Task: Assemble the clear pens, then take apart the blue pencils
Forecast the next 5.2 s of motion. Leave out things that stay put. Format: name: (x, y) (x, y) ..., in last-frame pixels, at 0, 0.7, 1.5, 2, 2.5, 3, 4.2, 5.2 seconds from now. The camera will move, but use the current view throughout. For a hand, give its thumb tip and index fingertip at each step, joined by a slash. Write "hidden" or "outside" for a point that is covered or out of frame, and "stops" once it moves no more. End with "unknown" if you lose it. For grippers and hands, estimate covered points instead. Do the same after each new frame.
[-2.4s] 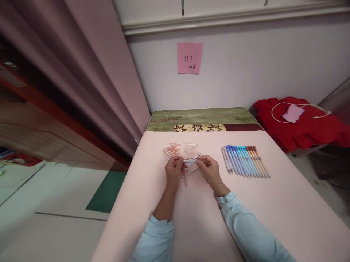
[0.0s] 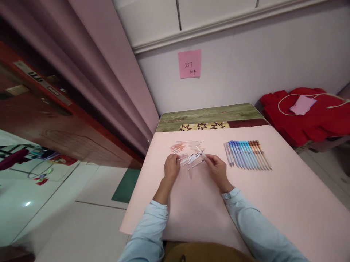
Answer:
clear pen front barrel: (204, 156) (208, 162) (210, 166) (208, 171) (208, 174) (208, 176) (208, 180) (206, 182)
clear pen rear barrel: (178, 156) (179, 156) (188, 162) (184, 163) (187, 166) (188, 167) (193, 170) (195, 172)
left hand: (177, 161)/(180, 160) (178, 160)/(178, 160) (185, 164)/(186, 162) (186, 162)/(186, 163) (194, 165)/(193, 165) (195, 166)/(193, 167) (200, 169)/(198, 171) (201, 171)/(198, 173)
right hand: (206, 159)/(206, 157) (209, 163)/(208, 162) (217, 170)/(215, 167) (212, 175)/(212, 170) (212, 177)/(215, 175) (209, 179)/(213, 174) (211, 180)/(210, 185) (208, 185)/(209, 186)

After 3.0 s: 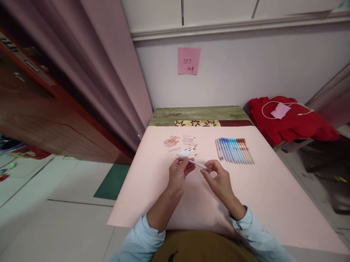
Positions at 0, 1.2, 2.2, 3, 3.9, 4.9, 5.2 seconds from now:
clear pen front barrel: (201, 166) (201, 170) (199, 172) (217, 149) (216, 153) stops
clear pen rear barrel: (183, 157) (188, 161) (189, 163) (214, 142) stops
left hand: (190, 157)/(188, 159) (194, 160)/(192, 163) (195, 162)/(192, 164) (191, 173)/(192, 171) (189, 169)/(189, 168) (169, 153)/(170, 152) (169, 152)/(168, 152)
right hand: (202, 169)/(205, 165) (204, 170)/(202, 176) (200, 175)/(201, 177) (218, 153)/(219, 154) (202, 158)/(206, 165) (199, 162)/(204, 167) (200, 162)/(204, 167)

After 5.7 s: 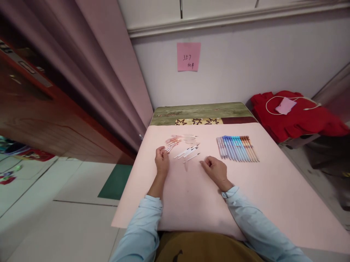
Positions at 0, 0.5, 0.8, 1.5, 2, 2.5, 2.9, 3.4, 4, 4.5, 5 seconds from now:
clear pen front barrel: hidden hidden hidden (192, 139) (200, 142) (203, 152) stops
left hand: (165, 151)/(165, 148) (167, 151)/(166, 149) (167, 152)/(167, 150) (166, 152)/(169, 149) (166, 152)/(168, 149) (171, 154)/(172, 153) (189, 167)/(186, 167) (188, 166)/(188, 165) (180, 161)/(180, 161) stops
right hand: (203, 161)/(207, 166) (204, 153)/(205, 153) (200, 143)/(199, 143) (193, 140)/(191, 140) (201, 143)/(200, 145) (205, 153)/(202, 155) (205, 154)/(203, 155) (205, 155)/(203, 155) (210, 152)/(209, 153) stops

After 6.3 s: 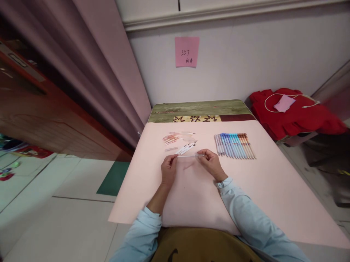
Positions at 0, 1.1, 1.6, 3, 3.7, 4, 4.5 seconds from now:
clear pen rear barrel: (171, 149) (171, 149) (171, 149) (174, 152) stops
left hand: (176, 158)/(178, 157) (181, 161)/(181, 154) (170, 154)/(169, 149) (170, 154)/(172, 153) (172, 155)/(175, 154) (172, 155)/(175, 154) (173, 153)/(172, 151)

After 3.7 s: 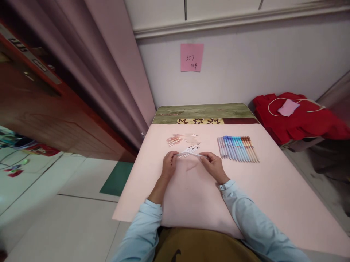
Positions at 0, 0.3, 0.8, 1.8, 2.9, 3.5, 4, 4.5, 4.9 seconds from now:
left hand: (176, 156)/(179, 155) (176, 156)/(178, 155) (177, 153)/(175, 152) (185, 154)/(185, 153) stops
right hand: (202, 158)/(200, 155) (202, 158)/(200, 155) (201, 158)/(199, 155) (201, 158)/(203, 153) (201, 158)/(202, 156) (201, 157)/(200, 155) (201, 157)/(200, 159) (199, 159)/(200, 160) (200, 156)/(200, 164)

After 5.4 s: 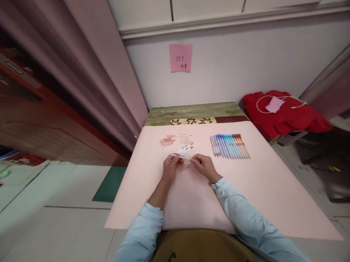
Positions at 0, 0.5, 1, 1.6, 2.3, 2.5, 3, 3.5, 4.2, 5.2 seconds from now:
clear pen front barrel: (187, 159) (187, 161) (204, 147) (210, 146) (209, 148) (210, 148) (211, 150) (211, 150) hidden hidden
clear pen rear barrel: (176, 155) (176, 155) (199, 138) (208, 139) (206, 140) (208, 140) (209, 141) (209, 141) hidden hidden
translucent pink pen barrel: (185, 168) (185, 168) (185, 168) (185, 168) (185, 168) (185, 168) (185, 168) (185, 168) (198, 139) (196, 135)
left hand: (179, 156)/(179, 156) (179, 156)/(179, 156) (182, 157)/(181, 155) (184, 157)/(182, 156) (183, 158)/(182, 156) (182, 158)/(182, 156) (167, 157)/(165, 154) (165, 158)/(163, 154) (157, 144)/(154, 142) (177, 147)/(176, 149)
right hand: (192, 160)/(193, 163) (191, 162)/(190, 162) (206, 150)/(207, 152) (213, 150)/(214, 151) (211, 150)/(213, 154) (212, 150)/(213, 153) (212, 149)/(214, 151) (193, 161)/(192, 159) (200, 142)/(200, 141) (194, 138)/(195, 137)

